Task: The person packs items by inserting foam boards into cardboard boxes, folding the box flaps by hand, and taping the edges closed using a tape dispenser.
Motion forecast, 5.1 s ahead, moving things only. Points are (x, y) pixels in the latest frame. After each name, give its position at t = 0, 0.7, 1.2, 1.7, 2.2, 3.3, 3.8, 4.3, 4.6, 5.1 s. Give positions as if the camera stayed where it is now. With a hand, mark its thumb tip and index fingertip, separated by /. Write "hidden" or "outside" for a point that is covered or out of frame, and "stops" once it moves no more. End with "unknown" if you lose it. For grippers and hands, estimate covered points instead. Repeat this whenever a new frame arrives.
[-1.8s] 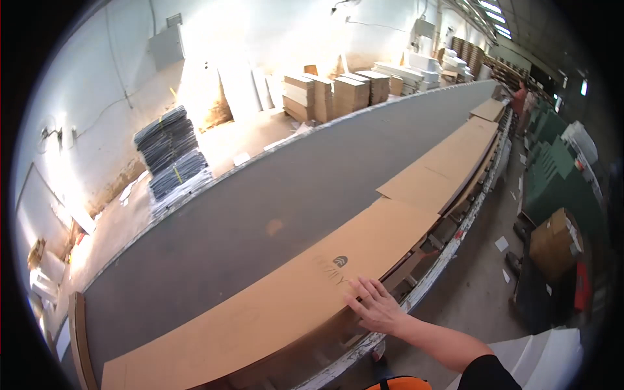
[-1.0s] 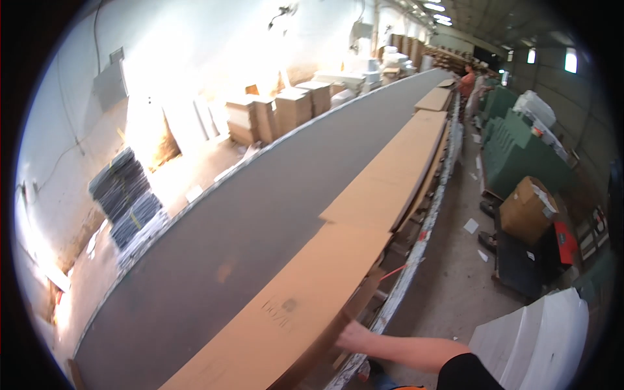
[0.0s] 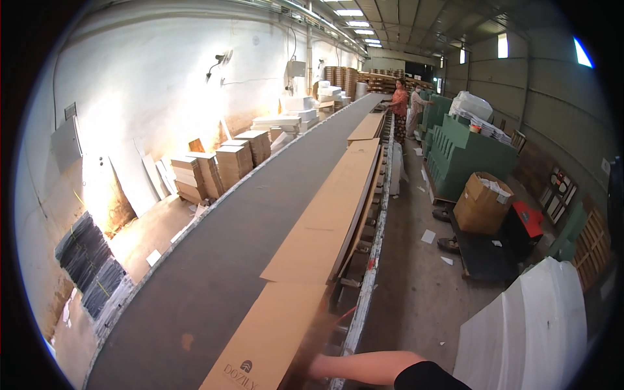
long DOZILY cardboard box: (244, 372) outside outside outside outside outside outside outside outside hidden
blue and orange tape dispenser: hidden hidden (291, 329) (291, 329) (291, 329) (291, 329) (291, 329) (291, 329) (291, 329) (277, 342)
left hand: outside outside outside (212, 367)/(202, 374) outside outside outside outside outside outside
right hand: (297, 373)/(289, 366) outside/(291, 386) outside/(287, 378) outside outside outside outside outside outside (282, 346)/(287, 337)

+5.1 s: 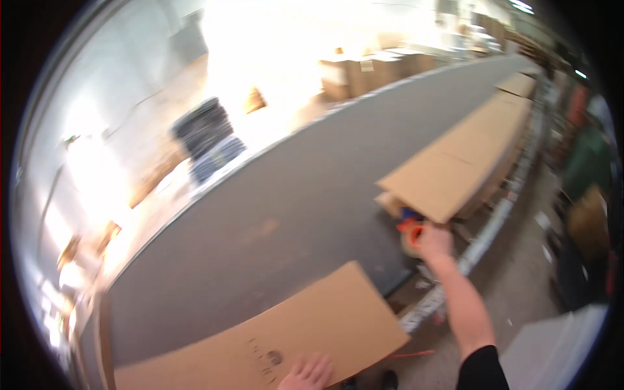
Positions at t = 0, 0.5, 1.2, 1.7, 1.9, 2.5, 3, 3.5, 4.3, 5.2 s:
long DOZILY cardboard box: (244, 369) (232, 369) (215, 373) (212, 376) (212, 376) (204, 380) (206, 374) (209, 376) (204, 385) (184, 382)
blue and orange tape dispenser: (413, 232) (443, 278) (346, 348) (368, 387) outside outside (350, 389) outside outside (311, 384)
left hand: (327, 388)/(333, 362) (327, 385)/(341, 361) outside/(331, 373) outside/(329, 374) outside/(328, 375) (353, 384)/(344, 351) (348, 380)/(339, 350) (338, 378)/(328, 348) outside/(282, 360) outside/(276, 369)
right hand: (422, 233)/(429, 228) (445, 285)/(456, 266) (330, 366)/(329, 340) outside/(360, 385) outside outside outside/(348, 386) outside outside outside/(300, 376)

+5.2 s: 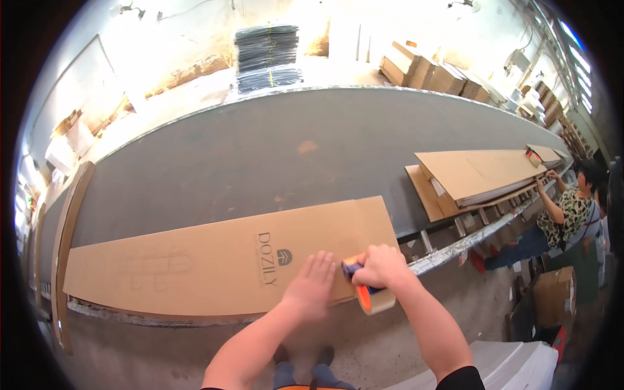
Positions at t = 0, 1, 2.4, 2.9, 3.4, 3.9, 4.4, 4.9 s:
long DOZILY cardboard box: (200, 268) (206, 269) (132, 280) (143, 269) (133, 272) (117, 272) (143, 275) (117, 275)
blue and orange tape dispenser: (367, 283) (353, 309) (220, 276) (172, 311) stops
left hand: (325, 298)/(331, 264) (346, 301)/(346, 263) (164, 322)/(148, 314) (161, 322)/(157, 311) (159, 320)/(161, 314) (128, 320)/(131, 309) (137, 322)/(140, 313) (103, 297)/(100, 287)
right hand: (360, 281)/(365, 270) (343, 325)/(352, 305) (236, 295)/(236, 288) (195, 319)/(198, 317) (172, 324)/(172, 316) (213, 322)/(213, 310) (131, 327)/(126, 316) (123, 303)/(116, 292)

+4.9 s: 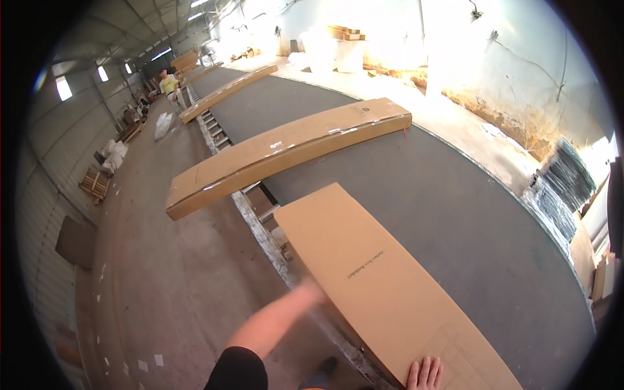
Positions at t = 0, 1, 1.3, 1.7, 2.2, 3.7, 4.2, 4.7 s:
long DOZILY cardboard box: (429, 341) (469, 369) (473, 382) outside outside outside outside outside
left hand: (342, 298)/(347, 278) (350, 330)/(380, 309) (448, 345)/(468, 320) (451, 364)/(454, 341) outside outside outside outside
right hand: (409, 379)/(419, 365) outside outside outside outside outside outside outside

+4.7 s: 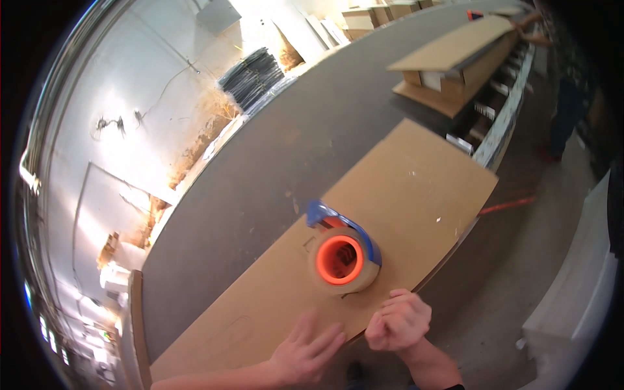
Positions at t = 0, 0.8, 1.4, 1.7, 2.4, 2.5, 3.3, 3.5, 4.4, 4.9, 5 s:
long DOZILY cardboard box: (283, 302) (260, 325) (264, 320) (265, 320) (263, 319) (264, 317) (268, 321) (269, 315) (264, 322) stops
blue and orange tape dispenser: (342, 253) (341, 282) (402, 327) (425, 345) (416, 352) (422, 349) (432, 352) (417, 324) (444, 335) (395, 338) (430, 320)
left hand: (329, 359)/(342, 334) (339, 356)/(360, 329) (338, 352)/(361, 328) (340, 352)/(361, 326) (341, 346)/(362, 326) (339, 348)/(360, 326) (341, 351)/(363, 329) (342, 351)/(364, 330) (343, 347)/(349, 317) stops
right hand: (377, 312)/(387, 319) (343, 293)/(324, 254) (396, 339)/(385, 315) (428, 371)/(414, 342) (415, 368)/(411, 344) (421, 362)/(412, 336) (434, 371)/(428, 348) (423, 351)/(421, 334) (450, 349)/(462, 322) (396, 347)/(412, 328) (423, 332)/(434, 314)

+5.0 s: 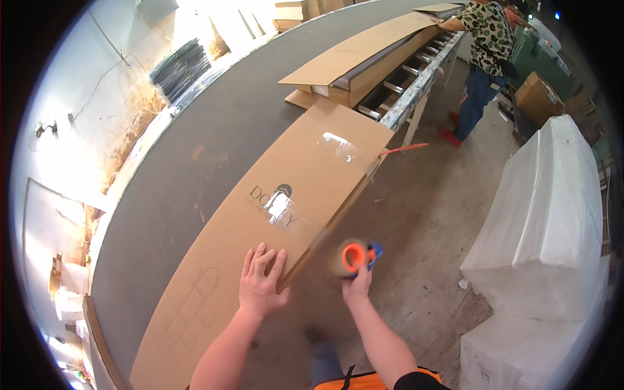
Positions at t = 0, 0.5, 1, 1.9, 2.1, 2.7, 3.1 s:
long DOZILY cardboard box: (224, 268) (206, 291) (187, 337) (169, 355) (164, 367) (164, 379) (158, 381)
blue and orange tape dispenser: (356, 257) (346, 290) (217, 289) hidden hidden hidden hidden
left hand: (286, 284)/(285, 253) (294, 282)/(278, 246) (192, 389)/(164, 378) outside outside outside outside
right hand: (352, 265)/(358, 252) (348, 302)/(351, 283) (220, 288)/(217, 272) (203, 387)/(178, 385) (196, 385)/(178, 382) (136, 358)/(132, 346) (131, 362)/(134, 350)

